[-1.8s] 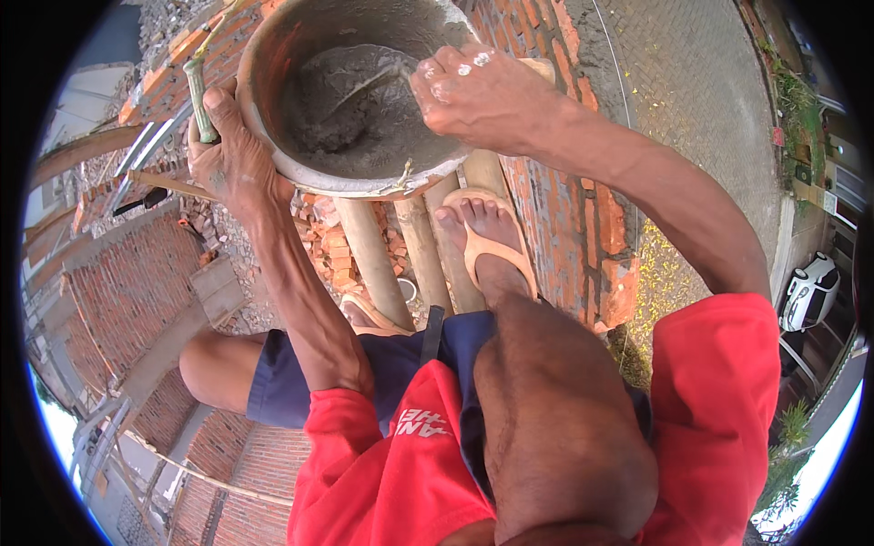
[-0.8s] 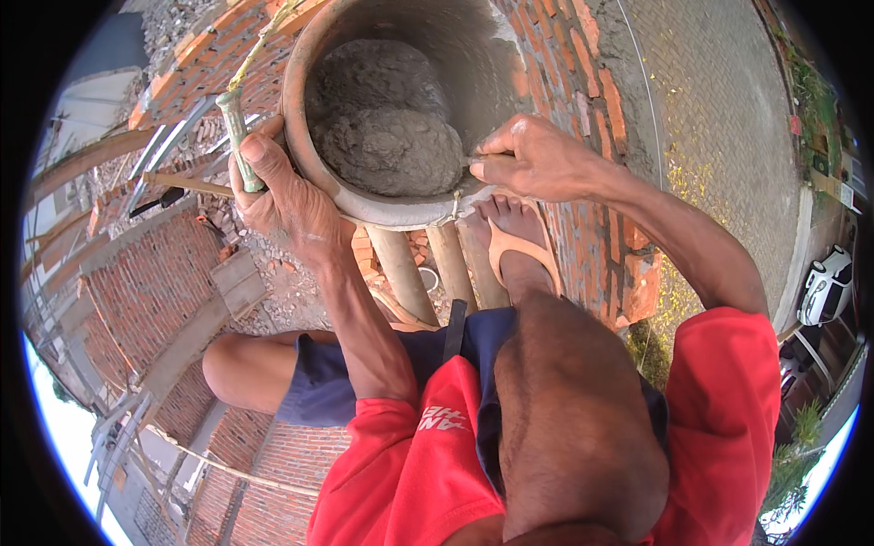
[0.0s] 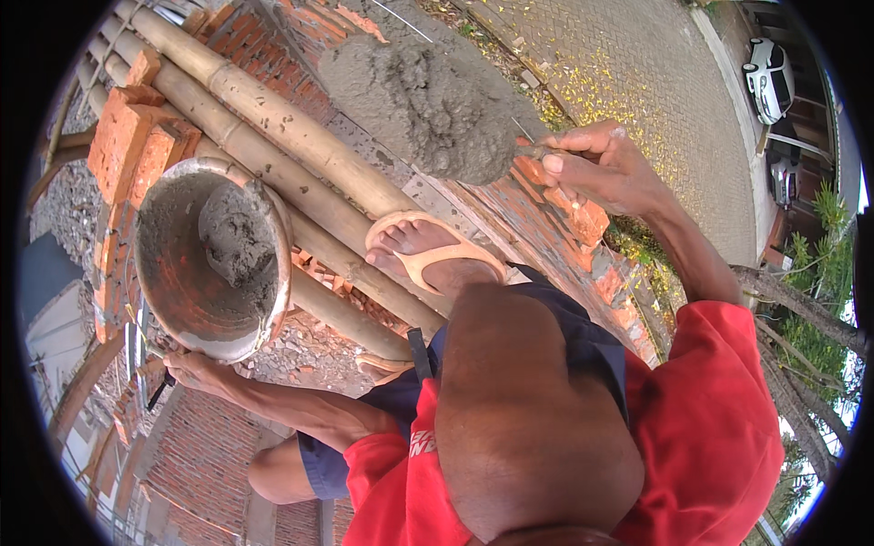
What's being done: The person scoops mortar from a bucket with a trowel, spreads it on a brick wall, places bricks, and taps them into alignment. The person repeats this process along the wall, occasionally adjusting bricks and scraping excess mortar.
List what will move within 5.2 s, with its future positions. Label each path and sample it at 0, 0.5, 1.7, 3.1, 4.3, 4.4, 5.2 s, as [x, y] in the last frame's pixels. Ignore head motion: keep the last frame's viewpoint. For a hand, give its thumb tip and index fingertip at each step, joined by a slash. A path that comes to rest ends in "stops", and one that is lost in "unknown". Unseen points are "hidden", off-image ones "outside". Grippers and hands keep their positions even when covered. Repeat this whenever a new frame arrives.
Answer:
mortar trowel with wooden handle: [457, 120] [581, 161] [566, 170] [619, 208] [637, 211] [621, 228] [611, 200]
left hand: [163, 352]/[169, 340] [188, 218]/[166, 202] [520, 146]/[540, 148] [504, 164]/[531, 187] [458, 147]/[491, 168] [306, 149]/[377, 133] [129, 385]/[132, 326]
right hand: [545, 161]/[537, 169] [609, 200]/[612, 217] [607, 201]/[611, 208] [645, 243]/[653, 236] [675, 249]/[678, 249] [648, 241]/[644, 255] [650, 225]/[666, 241]

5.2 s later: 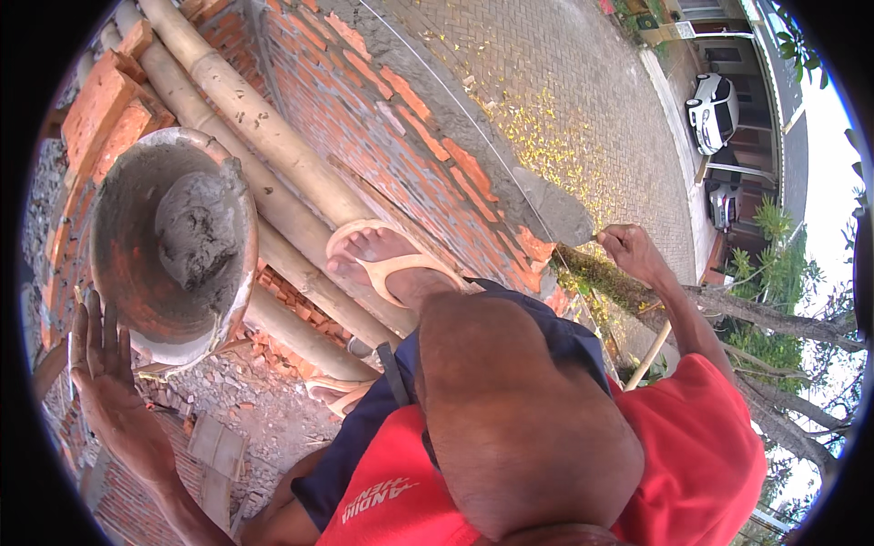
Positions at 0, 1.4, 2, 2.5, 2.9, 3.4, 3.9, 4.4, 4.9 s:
mortar trowel with wooden handle: [563, 216] [457, 73] outside [203, 216] [213, 233] stops
orange clay brick: [102, 116] [102, 116] [102, 116] [102, 116] [99, 127] [102, 116] outside outside outside
left hand: [69, 371]/[78, 305] [60, 414]/[57, 360] [104, 372]/[115, 344] [108, 323]/[128, 298] [121, 348]/[141, 331] [130, 355]/[148, 336] [132, 359]/[150, 342] [132, 368]/[150, 350] [122, 387]/[139, 369]
right hand: [601, 236]/[616, 250] [502, 76]/[522, 75] outside [241, 192]/[258, 160] [115, 122]/[100, 100] [119, 119]/[133, 67] outside outside outside

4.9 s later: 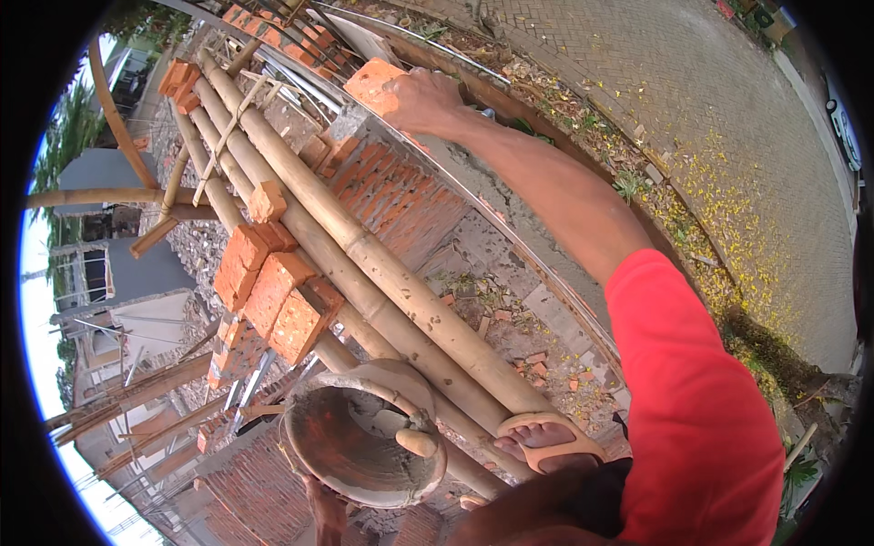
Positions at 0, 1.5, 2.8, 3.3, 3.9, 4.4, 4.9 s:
orange clay brick: [300, 324] [300, 324] [300, 324] [300, 324] [298, 329] [372, 132] [474, 141]
left hand: [303, 476]/[319, 460] [295, 477]/[319, 474] [292, 476]/[318, 466] [310, 484]/[336, 468] [321, 485]/[348, 469] [317, 485]/[344, 468] [318, 483]/[341, 466]
right hand: [394, 117]/[393, 93] [397, 126]/[398, 90] [386, 92]/[391, 69] [320, 338]/[288, 322] [329, 323]/[290, 311] [364, 170]/[365, 102] [473, 160]/[476, 118]

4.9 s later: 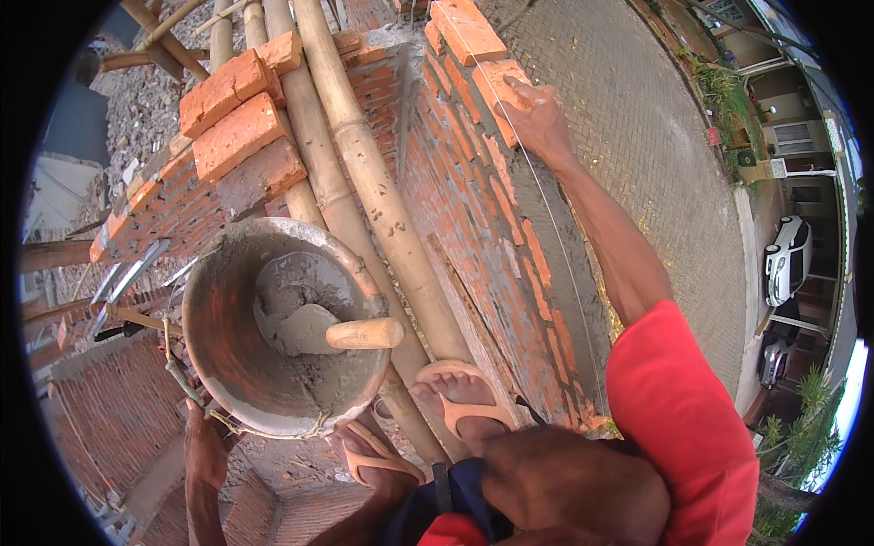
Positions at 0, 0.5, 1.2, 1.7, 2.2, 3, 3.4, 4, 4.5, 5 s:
orange clay brick: [505, 98] [500, 97] [500, 88] [501, 100] [487, 102] [488, 103] [495, 103] [493, 104] [509, 101] [509, 101]
dark purple and orange brick: [261, 179] [261, 179] [261, 179] [261, 179] [261, 179] [261, 179] [261, 179] [261, 179] [261, 179] [237, 194]
left hand: [188, 396]/[216, 384] [185, 397]/[208, 388] [161, 406]/[169, 396] [144, 412]/[146, 393] [153, 436]/[151, 415] [164, 444]/[162, 422] [169, 454]/[167, 435] [162, 443]/[163, 425] [173, 473]/[173, 449] [149, 478]/[155, 455]
right hand: [498, 111]/[512, 86] [491, 115]/[506, 90] [487, 127]/[491, 103] [497, 100]/[506, 83] [481, 55]/[489, 52] [477, 55]/[481, 60] [478, 46]/[482, 52] [477, 49]/[485, 54] [268, 192]/[255, 139] [263, 205]/[249, 168]

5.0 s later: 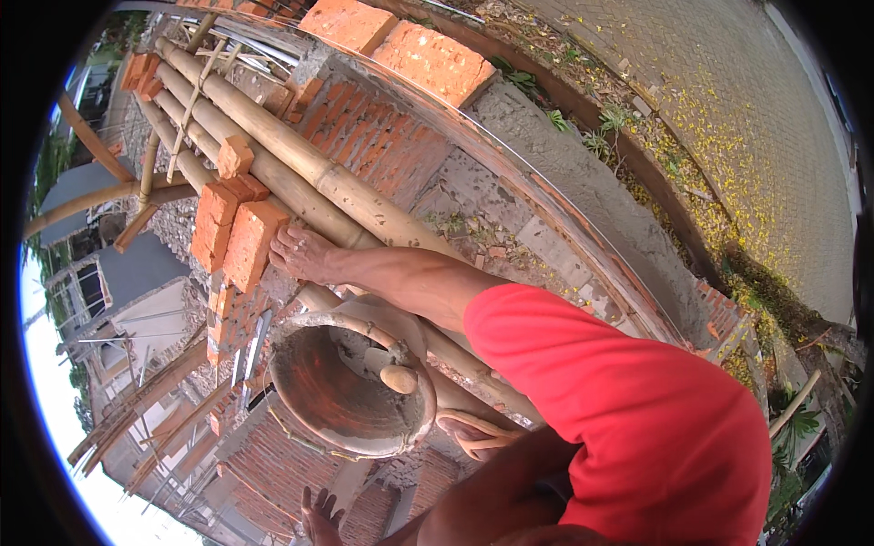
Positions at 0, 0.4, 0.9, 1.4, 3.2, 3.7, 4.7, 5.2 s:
dark purple and orange brick: [283, 277] [310, 240] [443, 366] [541, 349] [515, 131] [543, 141] stops
orange clay brick: [251, 244] [251, 244] [251, 244] [251, 244] [251, 244] [251, 244] [250, 252] [263, 259]
left hand: [305, 508]/[309, 488] [257, 512]/[242, 491] [395, 398]/[380, 334] [534, 375]/[507, 326] [472, 421]/[441, 381] [331, 471]/[298, 434] outside outside/[263, 527]
right hand: [310, 269]/[279, 251] [333, 279]/[339, 239] [518, 403]/[451, 343] [544, 406]/[560, 346] [519, 162]/[506, 119] [422, 258]/[409, 202] [267, 259]/[253, 200] [305, 282]/[292, 238]

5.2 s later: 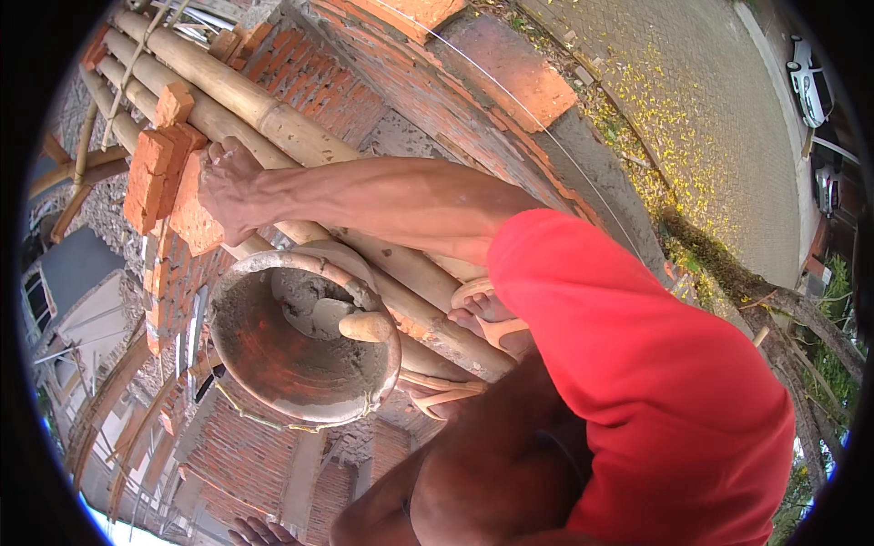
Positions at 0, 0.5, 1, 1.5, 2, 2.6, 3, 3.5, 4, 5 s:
mortar trowel with wooden handle: [348, 322] [348, 322] [348, 322] [348, 322] [348, 322] [331, 324] [389, 304] [634, 98] [459, 11] [553, 109]
orange clay brick: [199, 207] [635, 148] [586, 153] [590, 164] [590, 164] [603, 171] stops
left hand: outside/[236, 529] [199, 480]/[185, 453] [202, 458]/[190, 433] [187, 437]/[186, 414] [188, 433]/[187, 412] [162, 456]/[144, 440] [122, 500]/[88, 462] [584, 175]/[522, 76] [560, 166]/[497, 61] [558, 161]/[491, 58]
right hand: [245, 230]/[230, 183] [620, 186]/[638, 117] [577, 196]/[584, 139] [588, 187]/[582, 146] [589, 181]/[582, 143] [354, 373]/[340, 342] [399, 362]/[395, 333] [660, 187]/[660, 169] [498, 47]/[499, 43] [592, 154]/[591, 151]

